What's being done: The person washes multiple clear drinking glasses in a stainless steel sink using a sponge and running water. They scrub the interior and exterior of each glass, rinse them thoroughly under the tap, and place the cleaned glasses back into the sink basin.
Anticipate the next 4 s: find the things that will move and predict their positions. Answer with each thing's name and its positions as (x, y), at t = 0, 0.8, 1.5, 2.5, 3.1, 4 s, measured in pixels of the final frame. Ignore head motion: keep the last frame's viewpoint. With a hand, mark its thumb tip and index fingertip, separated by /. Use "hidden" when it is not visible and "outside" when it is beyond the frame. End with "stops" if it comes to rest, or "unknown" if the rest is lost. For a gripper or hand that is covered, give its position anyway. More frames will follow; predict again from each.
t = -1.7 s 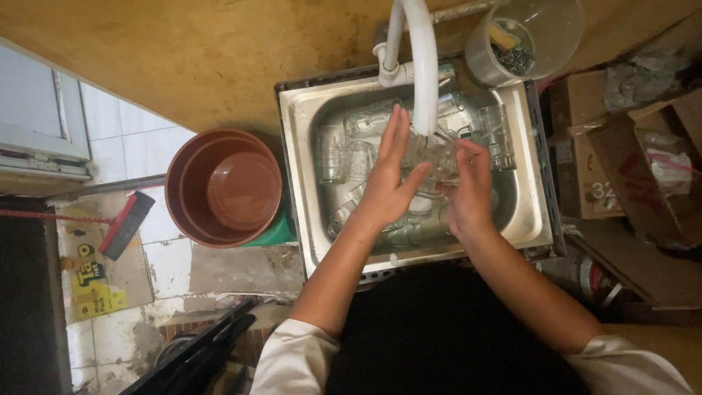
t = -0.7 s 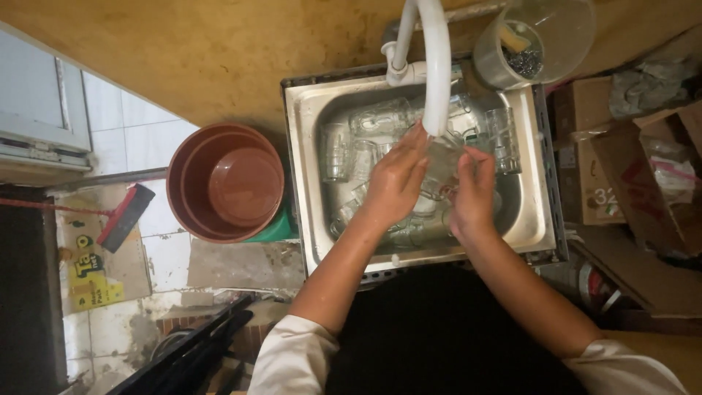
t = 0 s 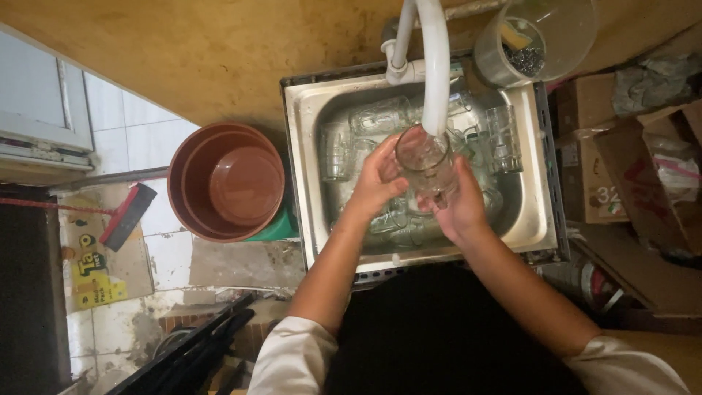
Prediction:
clear glass mug with handle: (428, 165) (420, 160) (413, 160) (409, 170) stops
left hand: (418, 187)/(413, 129) (422, 181)/(400, 135) (403, 181)/(387, 145) (406, 190)/(390, 147) (407, 190)/(390, 147) (402, 191)/(392, 148)
right hand: (463, 154)/(441, 164) (403, 185)/(435, 140) (395, 181)/(421, 138) (393, 193)/(420, 151) stops

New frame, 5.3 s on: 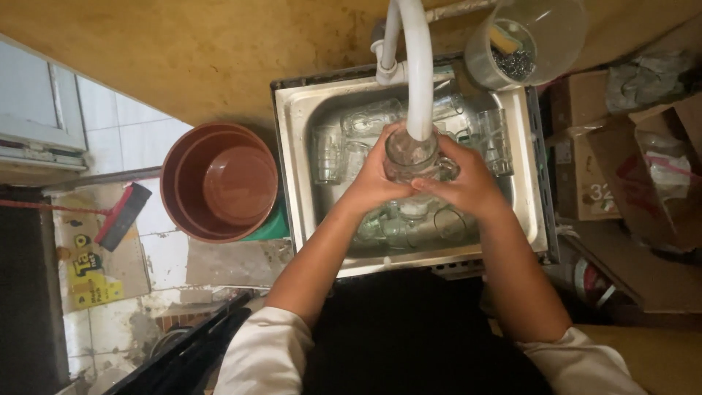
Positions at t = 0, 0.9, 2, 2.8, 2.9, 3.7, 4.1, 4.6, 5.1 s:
clear glass mug with handle: (412, 157) (431, 162) (401, 160) (390, 168) (394, 165) (400, 165) (402, 162) (406, 155) (407, 157)
left hand: (428, 189)/(414, 129) (377, 120)/(408, 125) (371, 138)/(381, 137) (370, 146)/(372, 149) (364, 151)/(365, 146) (367, 148)/(375, 150) (426, 199)/(403, 157) (421, 160)/(410, 142) (397, 144)/(371, 114)
right hand: (411, 186)/(416, 142) (425, 191)/(449, 149) (387, 179)/(416, 142) (376, 193)/(399, 138) (378, 185)/(404, 146) (386, 186)/(410, 162) (414, 153)/(411, 167) (406, 189)/(415, 156) (400, 193)/(434, 163)

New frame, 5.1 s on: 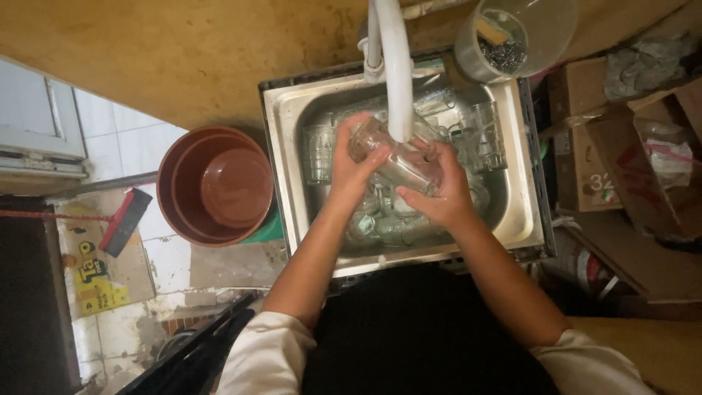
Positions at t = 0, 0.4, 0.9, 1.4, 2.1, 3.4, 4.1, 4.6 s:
clear glass mug with handle: (396, 156) (405, 156) (390, 163) stops
left hand: (384, 144)/(358, 114) (360, 143)/(375, 156) (360, 164)/(361, 147) (372, 188)/(362, 148) (373, 186)/(365, 150) (370, 188)/(365, 149) (367, 189)/(361, 150) (376, 185)/(366, 148)
right hand: (390, 193)/(423, 161) (386, 178)/(419, 128) (365, 188)/(394, 146) (361, 185)/(392, 144) (367, 188)/(399, 139) stops

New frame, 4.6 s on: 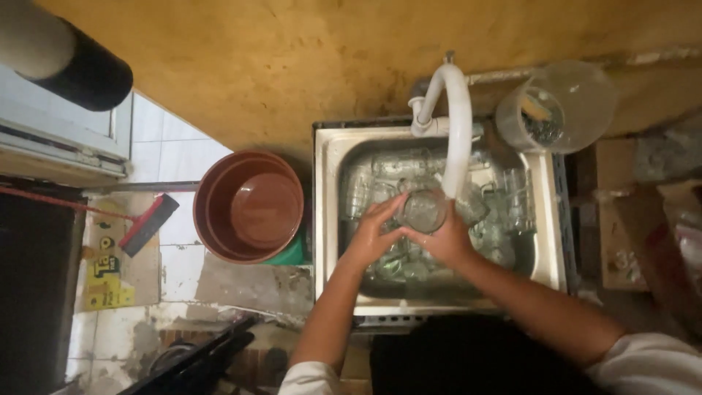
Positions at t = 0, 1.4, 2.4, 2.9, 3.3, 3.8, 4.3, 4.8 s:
left hand: (409, 229)/(405, 194) (406, 229)/(406, 191) (406, 229)/(404, 191) (409, 232)/(399, 191) (414, 235)/(413, 177) (403, 187)/(406, 179) (384, 181)/(403, 177) (416, 204)/(399, 184)
right hand: (397, 230)/(433, 190) (401, 226)/(433, 188) (398, 227)/(431, 185) (396, 235)/(422, 189) (414, 239)/(428, 184) (425, 236)/(433, 197) (409, 237)/(415, 185) (457, 177)/(447, 182)

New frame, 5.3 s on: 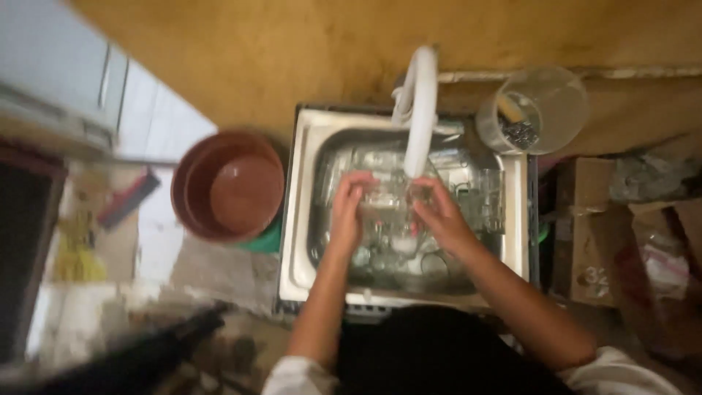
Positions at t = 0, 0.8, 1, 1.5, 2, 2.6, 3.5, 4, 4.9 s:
clear glass mug with handle: (388, 202) (389, 196) (388, 197) (411, 201) (406, 203) (384, 198) (395, 201) (395, 196) (394, 195)
left hand: (357, 182)/(366, 175) (398, 214)/(376, 178) (379, 181)/(371, 176) (423, 215)/(388, 171) (377, 181)/(375, 171) (359, 184)/(361, 183) (371, 183)/(362, 176) (408, 213)/(385, 161) (419, 223)/(385, 165)
right hand: (417, 201)/(415, 181) (419, 184)/(413, 187) (391, 212)/(416, 169) (443, 177)/(432, 181) (388, 219)/(413, 188) (377, 205)/(387, 172) (394, 223)/(416, 173) (429, 185)/(425, 191) (368, 223)/(390, 184)

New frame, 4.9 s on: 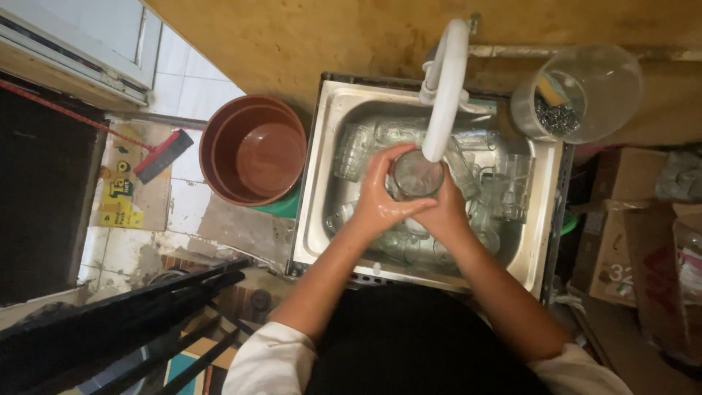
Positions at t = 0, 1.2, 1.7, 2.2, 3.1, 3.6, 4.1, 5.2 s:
left hand: (438, 208)/(409, 146) (424, 198)/(397, 164) (423, 198)/(396, 164) (422, 198)/(396, 165) (421, 197)/(395, 163) (421, 198)/(394, 163) (421, 197)/(394, 165) (378, 150)/(379, 147)
right hand: (387, 202)/(414, 165) (399, 192)/(421, 168) (401, 189)/(419, 164) (397, 194)/(421, 163) (399, 192)/(419, 162) (399, 192)/(421, 161) (399, 189)/(421, 158) (401, 199)/(425, 166)

